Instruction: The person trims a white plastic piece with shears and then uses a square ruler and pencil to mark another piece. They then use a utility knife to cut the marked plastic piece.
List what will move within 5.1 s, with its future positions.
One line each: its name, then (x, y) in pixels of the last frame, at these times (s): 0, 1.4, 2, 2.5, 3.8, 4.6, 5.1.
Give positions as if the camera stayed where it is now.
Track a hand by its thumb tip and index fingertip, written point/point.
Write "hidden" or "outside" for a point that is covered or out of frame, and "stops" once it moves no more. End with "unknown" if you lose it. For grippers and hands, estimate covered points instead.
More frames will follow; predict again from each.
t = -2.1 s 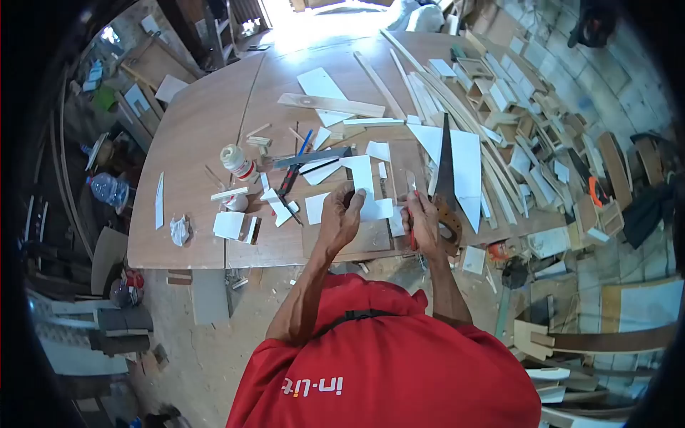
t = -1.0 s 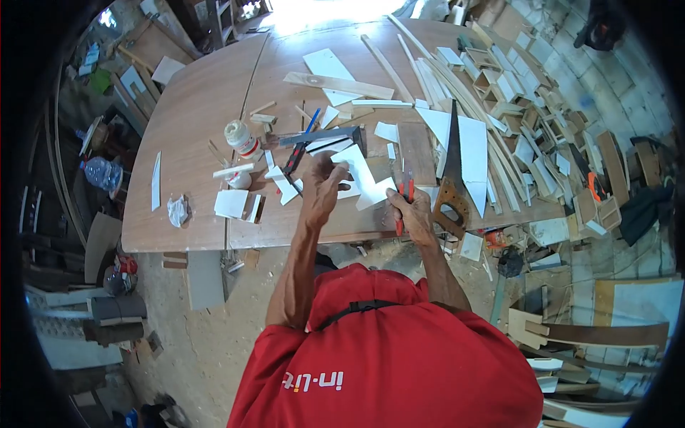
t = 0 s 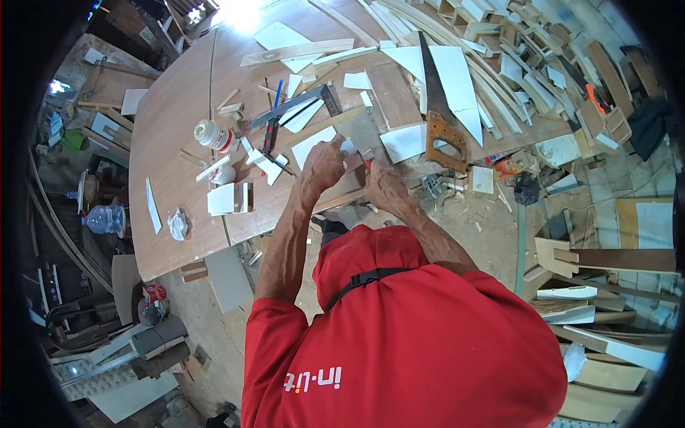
white notched plastic piece: (349, 150) (358, 154) (349, 167) (334, 156) (360, 159) (358, 141) (348, 113)
red utility knife: (367, 164) (376, 168) (388, 162) (384, 162) (356, 185) (378, 172) (337, 168)
left hand: (342, 154)/(341, 142) (349, 157)/(347, 149) (343, 153)/(338, 141) (324, 145)/(326, 133) (339, 173)/(344, 157) (343, 157)/(347, 146) (316, 111)/(330, 107)
right hand: (366, 173)/(374, 171) (370, 168)/(370, 189) (374, 183)/(370, 170) (354, 178)/(363, 161) (353, 197)/(361, 189) (360, 168)/(359, 179) (336, 170)/(347, 192)

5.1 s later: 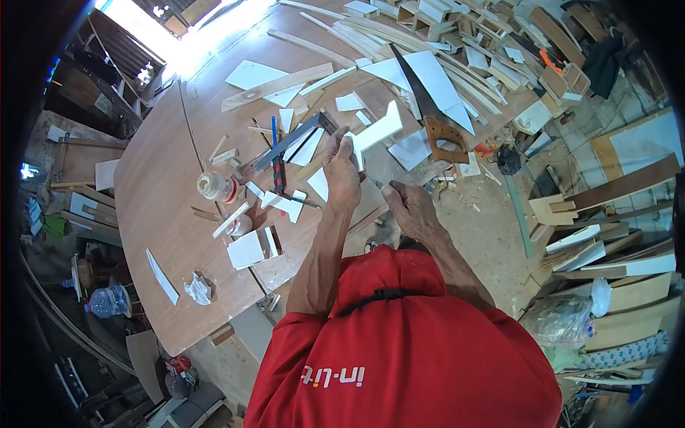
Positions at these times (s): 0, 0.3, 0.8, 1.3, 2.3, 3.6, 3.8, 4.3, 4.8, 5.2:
white notched plastic piece: (374, 134) (378, 136) (386, 138) (390, 134) (375, 130) (363, 167) stops
red utility knife: (380, 186) (384, 181) (385, 176) (390, 168) (411, 163) (384, 177) stops
left hand: (344, 137)/(354, 132) (350, 139)/(361, 133) (358, 142)/(367, 138) (363, 142)/(371, 140) (365, 151)/(359, 146) (357, 172)/(359, 159) (359, 174)/(361, 168) (360, 179)/(360, 175) stops
right hand: (384, 188)/(391, 206) (381, 181)/(396, 196) (384, 177)/(401, 187) (390, 170)/(400, 184) (391, 157)/(388, 163) (382, 185)/(388, 185) stops

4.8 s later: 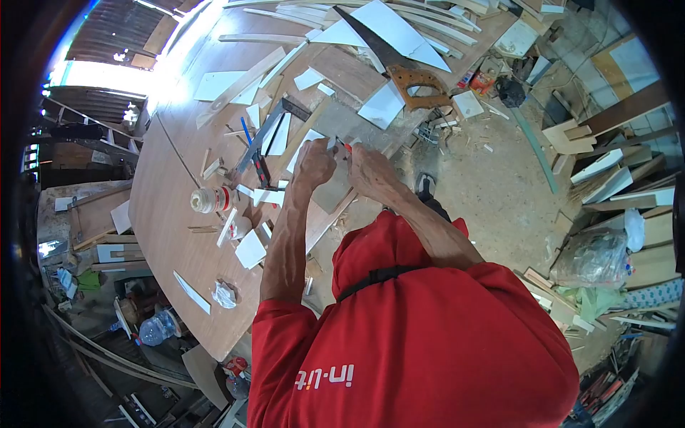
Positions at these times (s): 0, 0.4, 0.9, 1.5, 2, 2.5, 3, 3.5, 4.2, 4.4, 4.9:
white notched plastic piece: (334, 143) (335, 142) (336, 144) (336, 144) (339, 146) (361, 160) (360, 159) (348, 138) (363, 162) stops
red utility knife: (348, 148) (351, 146) (351, 150) (352, 151) (363, 151) (401, 155) (398, 155) (377, 161) (379, 183) (382, 178) (390, 165)
left hand: (333, 152)/(330, 151) (331, 154)/(331, 150) (331, 153)/(331, 148) (331, 154)/(329, 152) (329, 151)/(326, 143) (341, 158)/(321, 136) (369, 180)/(364, 165) (342, 151)/(342, 141) (361, 179)/(357, 168) (361, 180)/(360, 169) (366, 178)/(357, 162)
right hand: (353, 162)/(359, 157) (352, 157)/(359, 156) (353, 161)/(359, 159) (352, 162)/(357, 157) (362, 158)/(369, 160) (382, 156)/(388, 168) (384, 158)/(393, 172) (382, 157)/(377, 166) (382, 173)/(380, 187) (378, 174)/(376, 182) (381, 182)/(384, 186)

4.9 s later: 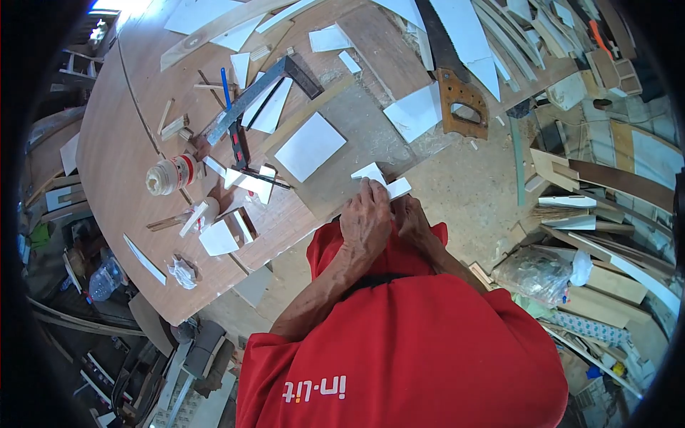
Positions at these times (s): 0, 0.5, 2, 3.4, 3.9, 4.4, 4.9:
white notched plastic piece: (378, 179) (379, 185) (372, 155) (366, 150) (362, 150) (373, 160) (374, 161)
red utility knife: (407, 193) (424, 185) (410, 144) (395, 161) (408, 155) (417, 147) (427, 162)
left hand: (378, 203)/(374, 181) (380, 213)/(375, 188) (379, 191)/(355, 141) (351, 153)/(352, 144) (353, 154)/(351, 146) (359, 147)/(359, 142) (353, 139)/(357, 134)
right hand: (387, 199)/(388, 202) (405, 193)/(405, 200) (403, 154)/(411, 151) (394, 160)/(393, 181) (401, 154)/(401, 166) (397, 169)/(396, 162) (401, 172)/(400, 164)

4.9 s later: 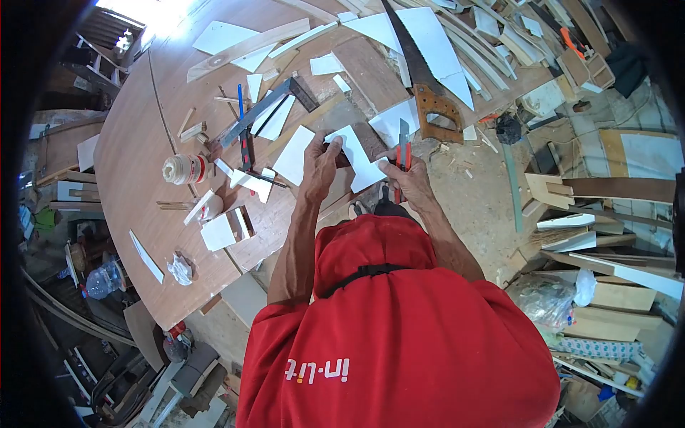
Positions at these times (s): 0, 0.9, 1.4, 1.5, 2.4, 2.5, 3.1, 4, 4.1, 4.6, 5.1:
red utility knife: (402, 157) (396, 181) (379, 176) (379, 177) (397, 176) (397, 174) (404, 153) (400, 136) (400, 137) (404, 150) (374, 157)
left hand: (338, 137)/(343, 135) (355, 140)/(366, 147) (357, 143)/(369, 158) (357, 142)/(369, 157) (351, 137)/(360, 153) (343, 136)/(348, 148) (344, 159)/(346, 158) (348, 160)/(352, 154) (348, 160)/(352, 153) (335, 152)/(337, 150) (344, 155)/(345, 146)
right hand: (379, 165)/(380, 161) (399, 157)/(385, 175) (380, 163)/(378, 186) (378, 165)/(378, 185) (396, 157)/(385, 172) (401, 153)/(387, 163) (385, 148)/(388, 149) (384, 133)/(389, 138) (385, 134)/(392, 139) (399, 141)/(398, 145) (370, 165)/(377, 168)

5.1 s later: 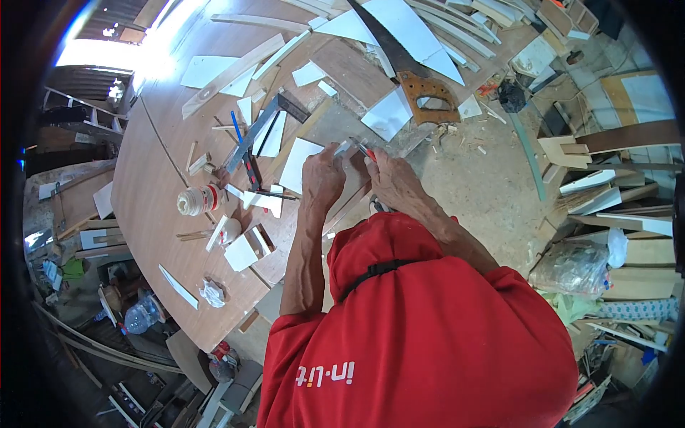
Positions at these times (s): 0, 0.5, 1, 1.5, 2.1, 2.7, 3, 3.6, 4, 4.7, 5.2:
white notched plastic piece: (345, 148) (350, 153) (357, 155) (357, 155) (358, 151) (367, 146) (358, 152) (339, 145) stops
red utility knife: (369, 154) (369, 165) (368, 167) (368, 166) (376, 153) (416, 136) (408, 149) (381, 152) (365, 154) stops
left hand: (340, 159)/(339, 149) (343, 162)/(344, 155) (346, 170)/(349, 160) (345, 172)/(350, 160) (341, 161)/(344, 153) (349, 149)/(351, 133) (341, 146)/(341, 138) (332, 145)/(332, 136) (339, 150)/(330, 135) (340, 153)/(333, 136) (340, 156)/(335, 139)
right hand: (367, 163)/(376, 164) (369, 178)/(376, 173) (371, 180)/(378, 176) (371, 181)/(378, 176) (376, 164)/(383, 165) (396, 137)/(398, 136) (390, 154)/(393, 155) (379, 157)/(385, 156) (366, 165)/(376, 165) (365, 168)/(371, 166) (362, 173)/(368, 167)

